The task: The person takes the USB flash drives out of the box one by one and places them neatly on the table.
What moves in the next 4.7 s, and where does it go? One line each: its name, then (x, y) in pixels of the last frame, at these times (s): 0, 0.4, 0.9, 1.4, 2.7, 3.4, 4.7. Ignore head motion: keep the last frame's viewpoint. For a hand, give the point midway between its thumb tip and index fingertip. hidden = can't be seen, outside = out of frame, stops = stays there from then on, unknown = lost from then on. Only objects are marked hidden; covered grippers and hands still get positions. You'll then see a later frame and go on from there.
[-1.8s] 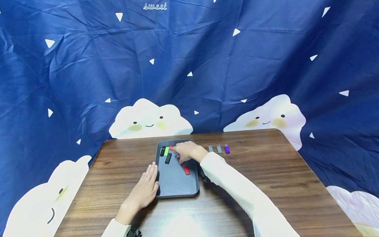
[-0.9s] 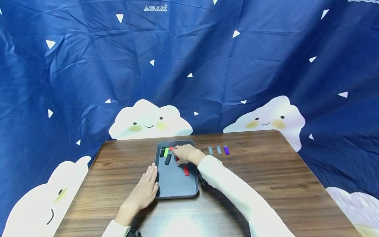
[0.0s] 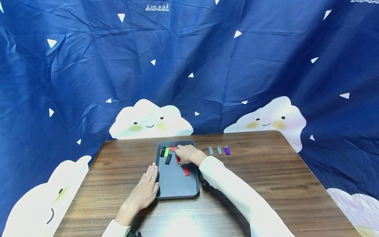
red USB flash drive: (178, 159) (179, 159) (178, 158) (180, 156) (188, 152) (193, 151) (201, 151)
right hand: (183, 162) (182, 161) (182, 159) (184, 156) (192, 152) (197, 151) (205, 150)

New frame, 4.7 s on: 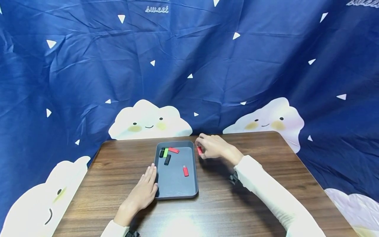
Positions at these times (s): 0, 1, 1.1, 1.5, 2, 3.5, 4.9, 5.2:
red USB flash drive: (200, 151) (208, 149) (209, 149) (212, 149) (216, 148) (228, 147) (233, 147) (234, 148)
right hand: (204, 150) (212, 149) (213, 149) (216, 149) (220, 148) (232, 147) (237, 148) (238, 148)

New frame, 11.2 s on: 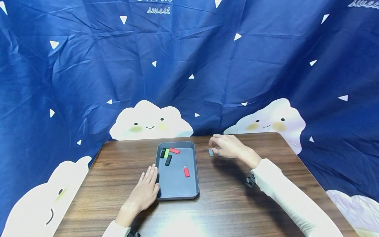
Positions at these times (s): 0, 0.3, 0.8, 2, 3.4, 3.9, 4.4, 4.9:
right hand: (216, 148) (211, 150) (204, 154) (190, 164) (190, 170) stops

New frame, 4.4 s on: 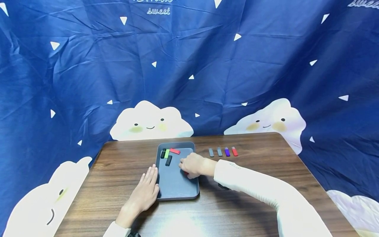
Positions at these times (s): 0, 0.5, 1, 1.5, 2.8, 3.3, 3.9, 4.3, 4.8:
red USB flash drive: (186, 173) (186, 172) (186, 165) (189, 161) (204, 156) (211, 156) (216, 156) (220, 156) (225, 155)
right hand: (191, 172) (190, 170) (190, 165) (192, 162) (208, 157) (214, 156) (220, 157) (225, 156) (229, 155)

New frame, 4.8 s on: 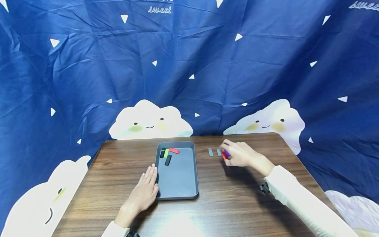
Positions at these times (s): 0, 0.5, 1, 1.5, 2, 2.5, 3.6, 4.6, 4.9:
red USB flash drive: (224, 155) (229, 155) (234, 154) (237, 152) (240, 150) (241, 149) (241, 150) hidden hidden
right hand: (228, 155) (232, 155) (238, 155) (241, 152) (243, 151) (244, 149) (245, 150) (240, 148) (233, 147)

